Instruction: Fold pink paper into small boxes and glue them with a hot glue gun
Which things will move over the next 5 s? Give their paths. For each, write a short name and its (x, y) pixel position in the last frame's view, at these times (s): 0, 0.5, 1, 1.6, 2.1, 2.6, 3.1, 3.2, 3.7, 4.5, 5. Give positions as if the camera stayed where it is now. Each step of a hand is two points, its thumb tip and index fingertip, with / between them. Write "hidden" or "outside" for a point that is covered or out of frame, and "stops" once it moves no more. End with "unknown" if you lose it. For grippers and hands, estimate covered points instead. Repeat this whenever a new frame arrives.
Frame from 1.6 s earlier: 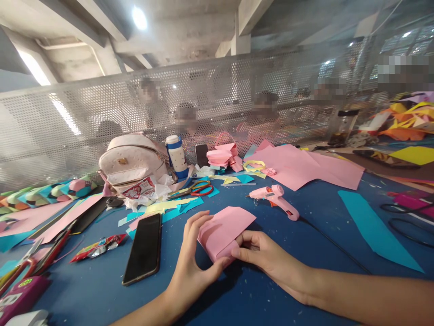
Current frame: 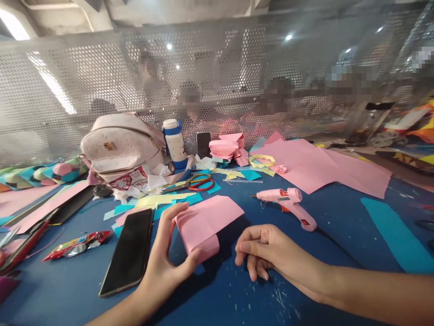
pink folded paper box: (206, 225) (201, 218) (201, 217) (202, 218) (203, 220) (206, 226) (219, 239) (219, 239) (214, 240) (216, 225) (212, 217)
left hand: (200, 245)/(187, 207) (194, 239)/(179, 204) (196, 240)/(182, 205) (195, 241)/(181, 205) (193, 242)/(181, 206) (200, 251)/(188, 214) (212, 265)/(212, 244) (212, 267)/(216, 249) (217, 281)/(211, 260) (209, 276)/(221, 240) (209, 277)/(224, 244)
right hand: (235, 241)/(237, 254) (236, 229)/(225, 234) (238, 236)/(237, 250) (235, 228)/(228, 241) (239, 241)/(248, 283) (233, 249)/(218, 253) (221, 261)/(214, 278) (223, 258)/(216, 276) (221, 262)/(221, 280) (224, 249)/(223, 257) (224, 240)/(220, 253)

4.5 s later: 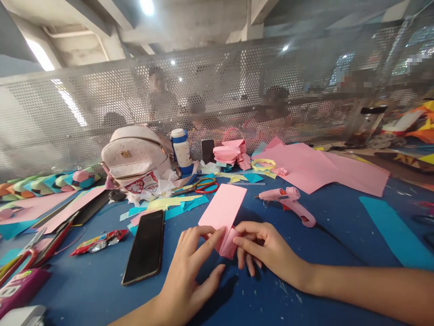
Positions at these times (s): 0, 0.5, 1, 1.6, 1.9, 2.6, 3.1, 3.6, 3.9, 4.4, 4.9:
pink folded paper box: (223, 218) (219, 212) (220, 211) (217, 214) (216, 213) (218, 210) (215, 210) (214, 218) (212, 217) (214, 217) (221, 219)
left hand: (219, 261)/(228, 229) (218, 263)/(231, 233) (219, 261)/(232, 232) (222, 270)/(230, 229) (224, 276)/(232, 231) (221, 274)/(231, 230) (218, 266)/(225, 225) (225, 275)/(228, 230) (225, 274)/(228, 229) (225, 274)/(233, 231) (227, 277)/(235, 235)
right hand: (231, 237)/(230, 246) (231, 231)/(227, 244) (230, 229)/(229, 239) (229, 234)/(229, 240) (228, 233)/(229, 239) (230, 228)/(230, 233) (229, 232)/(229, 236) (226, 242)/(228, 246) (227, 238)/(228, 244) (228, 226)/(229, 234) (232, 221)/(238, 233)

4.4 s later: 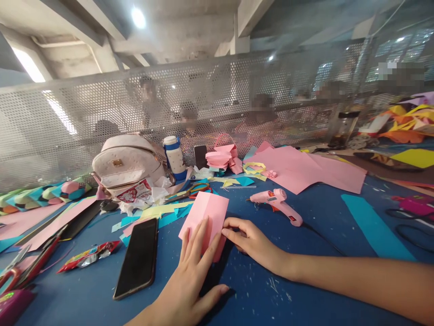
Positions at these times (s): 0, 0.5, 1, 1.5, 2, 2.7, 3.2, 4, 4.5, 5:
pink folded paper box: (205, 222) (212, 224) (213, 227) (211, 250) (208, 251) (203, 243) (204, 244) (202, 241) stops
left hand: (218, 278)/(223, 234) (220, 281)/(226, 238) (219, 278)/(227, 240) (198, 237)/(183, 207) (200, 239)/(200, 234) (204, 245)/(201, 252) (205, 244)/(202, 252) (204, 241)/(201, 248) stops
right hand: (219, 230)/(221, 237) (222, 224)/(229, 236) (222, 225)/(239, 236) (222, 240)/(240, 245) (223, 257)/(236, 245) (225, 228)/(226, 235) (223, 237)/(225, 234) (225, 230)/(226, 232) (225, 227)/(229, 232) (227, 220)/(232, 227)

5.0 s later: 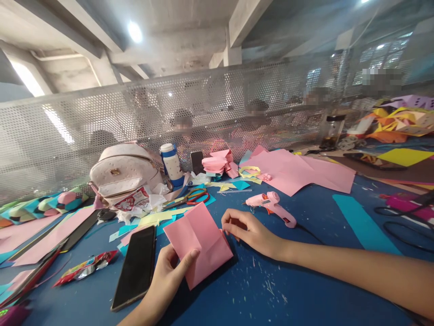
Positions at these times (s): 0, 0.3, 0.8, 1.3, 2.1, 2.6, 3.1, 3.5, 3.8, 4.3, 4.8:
left hand: (198, 247)/(197, 255) (198, 247)/(198, 253) (198, 247)/(197, 251) (198, 246)/(196, 255) (198, 242)/(193, 258) (196, 240)/(191, 257) (195, 241)/(192, 255) (196, 240)/(193, 255) (195, 242)/(194, 253) (195, 241)/(196, 242) (209, 263)/(197, 234)
right hand: (222, 224)/(226, 231) (220, 233)/(224, 234) (224, 227)/(228, 234) (223, 220)/(228, 223) (227, 215)/(233, 231) (223, 225)/(226, 230) (228, 215)/(245, 237) (226, 227)/(245, 249) (226, 238)/(244, 260) (229, 216)/(223, 225) (220, 259)/(212, 219)

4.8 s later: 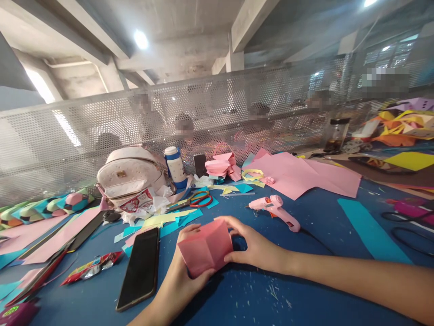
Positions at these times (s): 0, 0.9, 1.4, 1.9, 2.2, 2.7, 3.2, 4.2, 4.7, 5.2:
pink folded paper box: (205, 248) (220, 267) (228, 282) (227, 273) (220, 273) (234, 286) (242, 293) (208, 248) (209, 253) (218, 254)
left hand: (212, 265)/(201, 236) (221, 321)/(210, 237) (234, 279)/(210, 224) outside/(198, 227) outside/(202, 228) outside/(200, 228) outside/(202, 229) (206, 255)/(206, 257) (212, 258)/(208, 254) (209, 261)/(213, 266)
right hand: (223, 262)/(215, 221) (235, 227)/(216, 209) (240, 227)/(216, 208) (226, 239)/(223, 241) (225, 252)/(223, 249) (231, 257)/(228, 258) (230, 266)/(228, 277) (222, 259)/(227, 254) (219, 262)/(223, 258) (222, 258)/(222, 260)

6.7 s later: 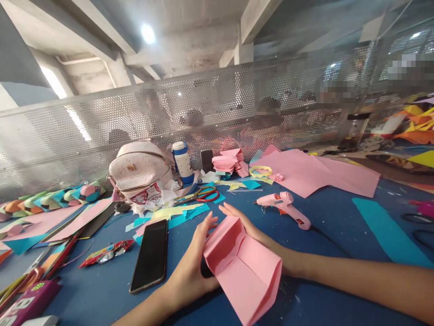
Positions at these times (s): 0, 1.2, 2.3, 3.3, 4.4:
pink folded paper box: (241, 268) (217, 235) (238, 250) (232, 245) (236, 261)
left hand: (229, 275)/(212, 217) (228, 267)/(191, 208) (226, 262)/(230, 245) (227, 250)/(217, 254) (220, 255)/(216, 251)
right hand: (235, 239)/(225, 205) (233, 268)/(218, 225) (233, 222)/(227, 225) (241, 240)/(256, 235) (244, 254)/(255, 245)

